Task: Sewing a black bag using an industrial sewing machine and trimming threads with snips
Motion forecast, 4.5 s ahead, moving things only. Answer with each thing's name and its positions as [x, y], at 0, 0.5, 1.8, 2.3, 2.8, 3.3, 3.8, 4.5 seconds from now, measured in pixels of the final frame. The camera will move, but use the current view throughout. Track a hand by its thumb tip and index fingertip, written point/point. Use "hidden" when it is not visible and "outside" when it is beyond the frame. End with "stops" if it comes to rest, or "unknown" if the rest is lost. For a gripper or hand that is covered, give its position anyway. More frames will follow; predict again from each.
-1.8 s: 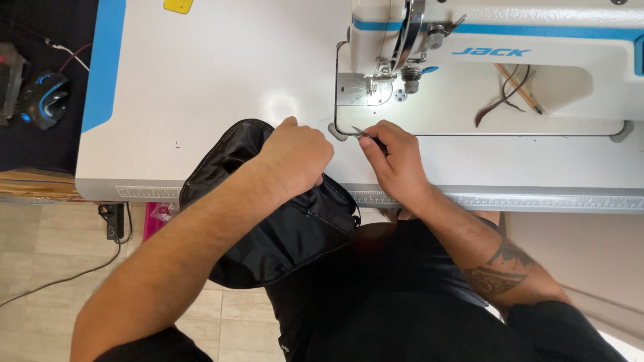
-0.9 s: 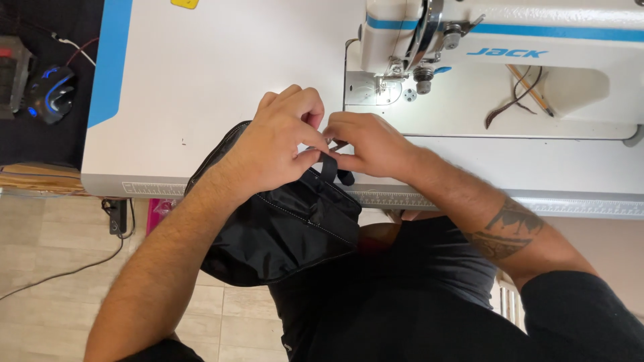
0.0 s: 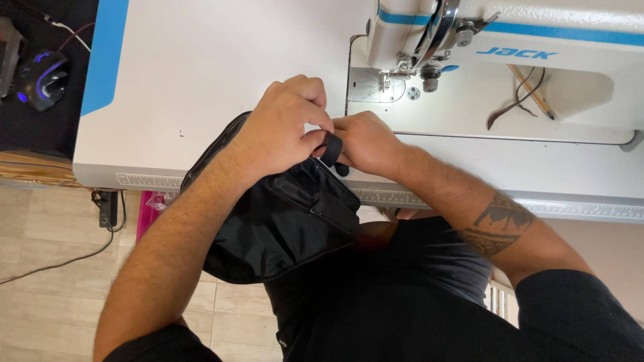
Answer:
black nylon bag: [282, 216] [282, 216] [279, 275] [259, 281] [257, 271] [258, 255] [261, 266] [261, 254]
metal thread snips: [352, 133] [359, 130] [330, 222] [281, 261] [301, 234] [323, 280] [340, 297] [339, 295]
curled black binding tape strip: [333, 151] [333, 111] [328, 104] stops
left hand: [325, 136]/[327, 138] [327, 91]/[338, 94] [258, 228]/[242, 247] [241, 231]/[224, 254] [224, 237]/[220, 260] [278, 316]/[267, 341] [304, 353]/outside [331, 302]/[329, 305]
right hand: [323, 148]/[340, 148] [335, 143]/[348, 112] [338, 234]/[324, 218] [290, 271]/[273, 250] [306, 239]/[292, 242] [326, 280]/[312, 281] [345, 282]/[329, 285] [325, 296]/[324, 291]

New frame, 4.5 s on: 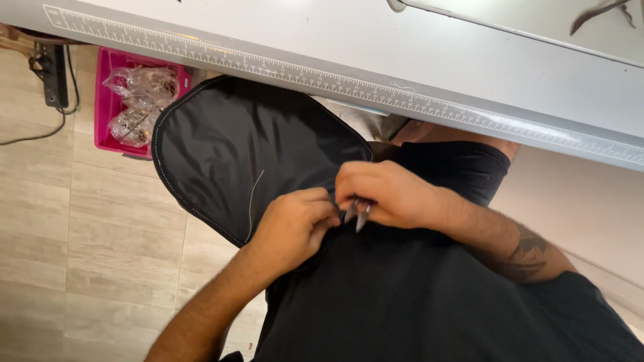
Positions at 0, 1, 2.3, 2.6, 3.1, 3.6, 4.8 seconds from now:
black nylon bag: [257, 156] [267, 172] [256, 174] [237, 176] outside outside [295, 108]
metal thread snips: [358, 212] [336, 221] [314, 225] [354, 152] [560, 24] outside outside
left hand: [338, 219]/[335, 222] [150, 183]/[165, 167] [149, 213]/[161, 224] [169, 205]/[163, 226] outside outside outside
right hand: [340, 211]/[337, 206] [336, 219]/[327, 216] [322, 227]/[318, 215] [360, 145]/[358, 114] [486, 33]/[505, 2] outside [365, 175]/[320, 155]

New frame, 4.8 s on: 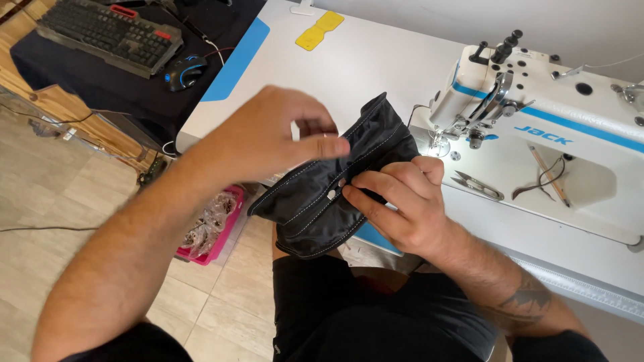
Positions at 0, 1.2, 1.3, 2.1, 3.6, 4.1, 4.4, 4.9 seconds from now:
black nylon bag: [337, 186] [347, 181] [350, 181] [367, 185] [380, 181] [387, 191] [382, 192] [388, 197]
left hand: [348, 150]/[335, 145] [350, 161]/[317, 163] [353, 168]/[321, 171] [374, 181]/[343, 188] [383, 152]/[350, 169] [388, 181]/[354, 193] [378, 187]/[342, 198] [383, 183]/[341, 192]
right hand: [359, 193]/[346, 190] [354, 190]/[344, 186] [364, 194]/[340, 191] [394, 183]/[402, 183] [360, 230]/[370, 199] [381, 247]/[419, 204] [401, 221]/[424, 179] [366, 259]/[382, 235]

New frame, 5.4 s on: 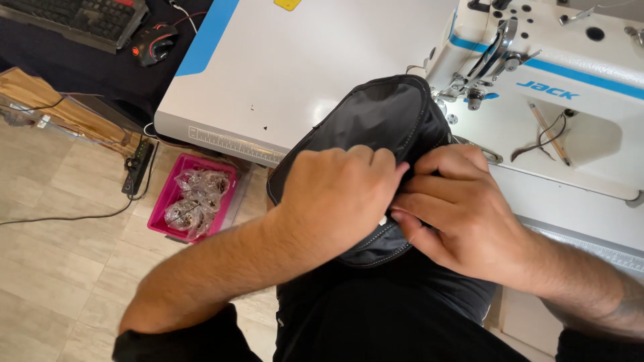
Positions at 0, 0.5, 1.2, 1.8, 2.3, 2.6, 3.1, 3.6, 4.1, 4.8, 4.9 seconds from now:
black nylon bag: [367, 141] [347, 159] [344, 158] [344, 159] [334, 158] [324, 160] [320, 159] [297, 155] [283, 164] [323, 136] [321, 136]
left hand: [404, 166]/[373, 181] [408, 184]/[383, 211] [387, 197]/[383, 217] [388, 212]/[391, 224] [380, 213]/[373, 206] [358, 227]/[357, 221] [350, 216]/[358, 225] [360, 217]/[362, 225] [374, 226]/[369, 236] [355, 198]/[358, 203] [352, 192]/[358, 197]
right hand: [395, 210]/[400, 208] [406, 232]/[406, 220] [411, 228]/[397, 234] [418, 233]/[404, 229] [390, 232]/[378, 217] [378, 235]/[373, 232] [388, 227]/[374, 223] [379, 215]/[370, 210] [369, 214]/[364, 206] [376, 211]/[390, 202] [376, 207]/[397, 203]

